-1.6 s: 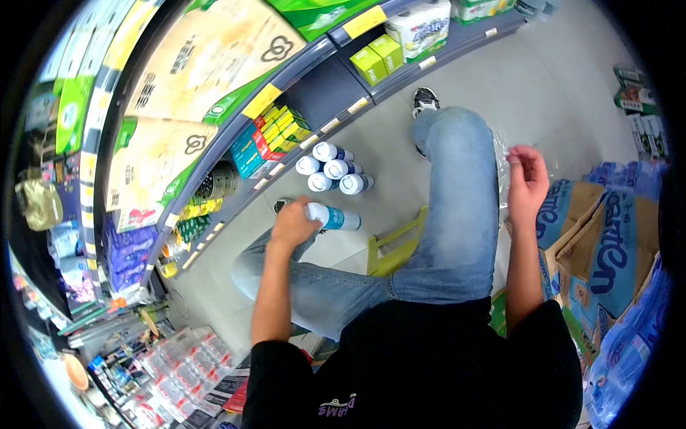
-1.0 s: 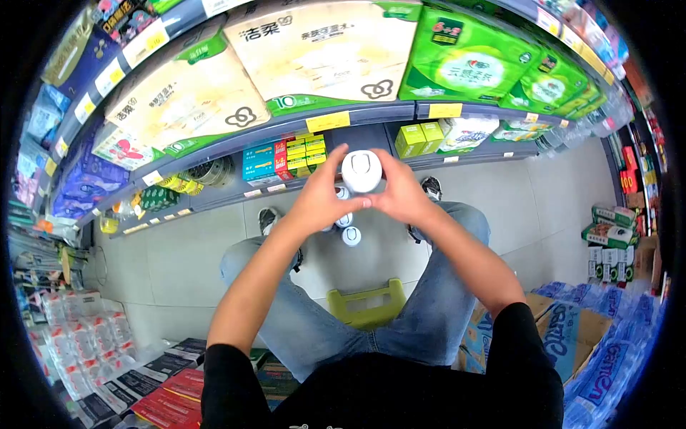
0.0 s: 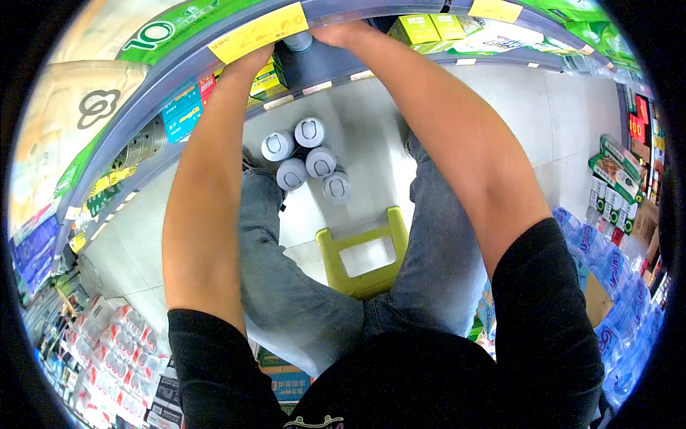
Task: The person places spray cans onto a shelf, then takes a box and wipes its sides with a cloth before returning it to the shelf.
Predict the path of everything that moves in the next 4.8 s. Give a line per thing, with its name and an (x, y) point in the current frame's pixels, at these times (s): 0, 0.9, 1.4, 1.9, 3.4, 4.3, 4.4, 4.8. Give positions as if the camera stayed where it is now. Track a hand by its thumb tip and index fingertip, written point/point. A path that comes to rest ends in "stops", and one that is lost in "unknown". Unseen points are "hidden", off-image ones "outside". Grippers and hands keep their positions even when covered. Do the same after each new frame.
white spray can with light blue label: (278, 146) (278, 146) (278, 146) (279, 144) (299, 68) (296, 41) stops
left hand: (276, 26)/(255, 9) (259, 23)/(238, 13) (263, 22)/(242, 7) (281, 149)/(268, 116) (308, 101)/(293, 56) (270, 30)/(250, 12) stops
right hand: (287, 25)/(290, 6) (288, 14)/outside (293, 9)/outside (311, 114)/(307, 101) (305, 100)/(294, 52) (285, 10)/(282, 4) (285, 14)/(290, 1) (284, 14)/outside

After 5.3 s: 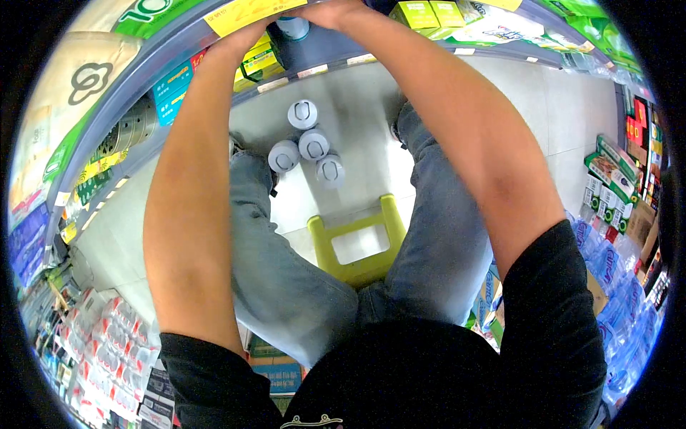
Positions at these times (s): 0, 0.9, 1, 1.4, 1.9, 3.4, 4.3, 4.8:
white spray can with light blue label: (284, 157) (288, 155) (281, 153) (225, 183) (195, 84) (297, 34) stops
left hand: (278, 6)/outside (290, 176)/(283, 142) (281, 175)/(278, 142) (194, 219)/(218, 158) (213, 156)/(138, 60) (297, 39)/(276, 6) (294, 41)/(273, 9) (293, 49)/(265, 21)
right hand: (278, 4)/outside (293, 144)/(278, 135) (291, 140)/(275, 129) (269, 201)/(232, 168) (201, 160)/(226, 68) (307, 37)/(298, 8) (305, 36)/(301, 7) (307, 39)/(311, 12)

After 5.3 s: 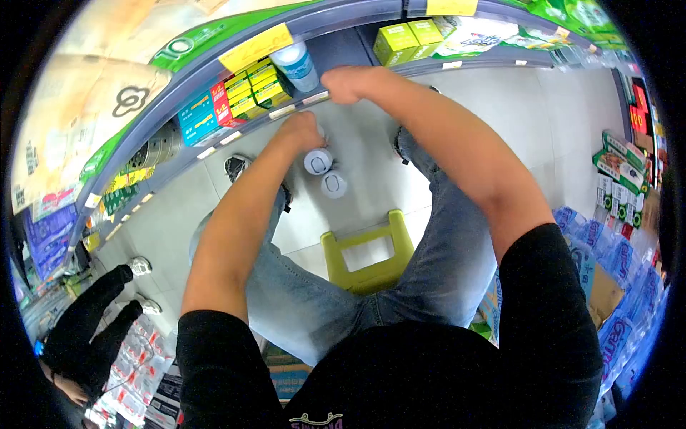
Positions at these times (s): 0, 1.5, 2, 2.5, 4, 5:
white spray can with dark blue label: (319, 134) (336, 48) hidden hidden hidden hidden
white spray can with dark blue label: (318, 161) (318, 161) (318, 161) hidden (347, 89) (354, 57)
left hand: (324, 145)/(306, 129) (346, 62)/(334, 40) unknown
right hand: (339, 96)/(339, 93) (321, 33)/(322, 17) unknown

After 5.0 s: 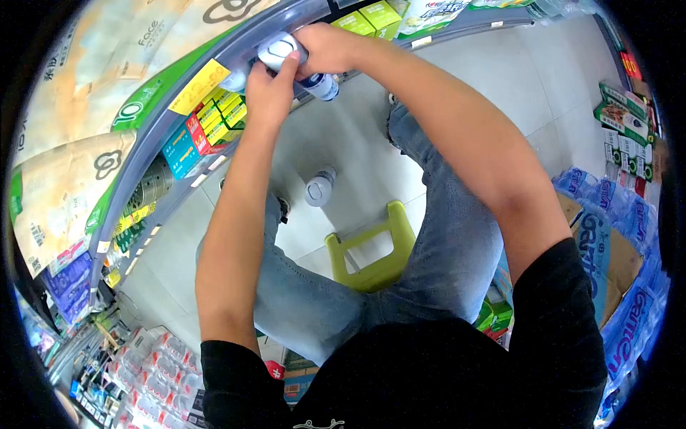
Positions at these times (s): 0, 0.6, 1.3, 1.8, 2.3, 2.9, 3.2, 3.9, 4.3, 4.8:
white spray can with dark blue label: (297, 65) (306, 64) (294, 60) (284, 58) (279, 56) (273, 53) stops
white spray can with dark blue label: (319, 188) (319, 188) (319, 188) (319, 188) (322, 180) (326, 170) (309, 146) (280, 72) (290, 62) (285, 54)
left hand: (294, 54)/(284, 59) (281, 28)/(272, 25) (278, 23)/(268, 20) (328, 79)/(322, 75) unknown
right hand: (300, 76)/(287, 48) (280, 44)/(287, 26) (277, 31)/(276, 20) (257, 30)/(266, 13) unknown

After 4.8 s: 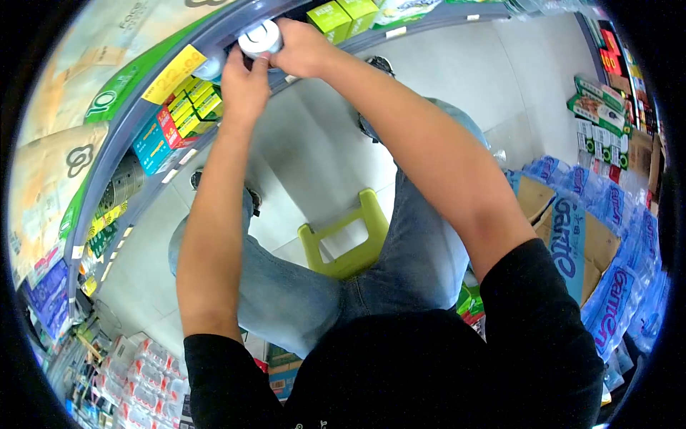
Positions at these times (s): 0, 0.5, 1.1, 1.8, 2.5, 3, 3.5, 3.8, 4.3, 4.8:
white spray can with dark blue label: (260, 42) (246, 47) stops
lime green box: (329, 21) (329, 21) (329, 21) (329, 21) (329, 21) (330, 24) (323, 97) (247, 148) (142, 170) (192, 205)
beige cloth: hidden hidden hidden hidden (421, 212) (429, 221) (527, 128) (292, 148) (187, 286) (225, 330)
left hand: (266, 53)/(255, 43) (252, 61)/(243, 68) (251, 81)/(241, 75) (297, 98)/(286, 76) (321, 45)/(290, 11) (335, 40)/(308, 13) (271, 76)/(292, 55) (159, 125)/(215, 78) (66, 169)/(101, 107) (92, 192)/(139, 106)
right hand: (262, 59)/(272, 35) (250, 65)/(260, 38) (233, 61)/(252, 40) (399, 89)/(391, 62) (420, 217)/(422, 222) (437, 213)/(431, 216) (534, 134)/(532, 121) (354, 157)/(365, 54) (208, 280)/(146, 284) (258, 327)/(228, 344)

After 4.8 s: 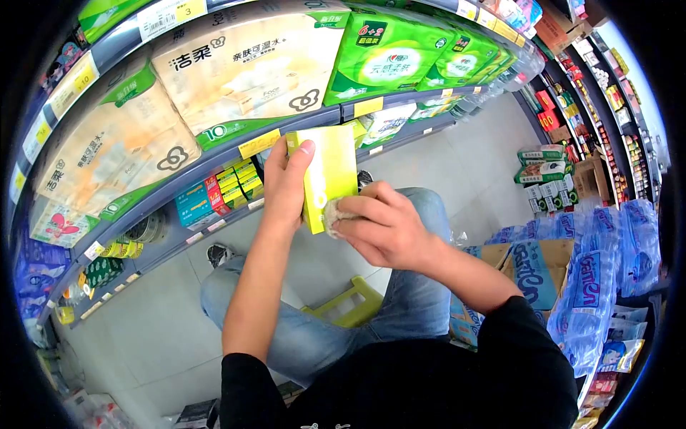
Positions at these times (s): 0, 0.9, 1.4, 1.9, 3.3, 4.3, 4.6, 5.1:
lime green box: (325, 175) (342, 189) (358, 197) (329, 175) (334, 181) (341, 183) (348, 190) (339, 192)
beige cloth: (338, 217) (336, 207) (365, 145) (353, 236) (346, 227) (339, 218) (335, 248) (354, 267)
left hand: (307, 141)/(314, 133) (310, 138)/(341, 150) (335, 143)/(350, 153) (288, 124)/(332, 138) (297, 142)/(337, 137) (321, 157)/(342, 142) (322, 165)/(345, 142) (294, 158)/(353, 146)
right hand: (352, 221)/(345, 212) (361, 208)/(351, 202) (374, 182)/(365, 171) (372, 246)/(363, 235) (359, 245)/(355, 234) (364, 230)/(354, 222) (362, 243)/(350, 242) (371, 278)/(361, 273)

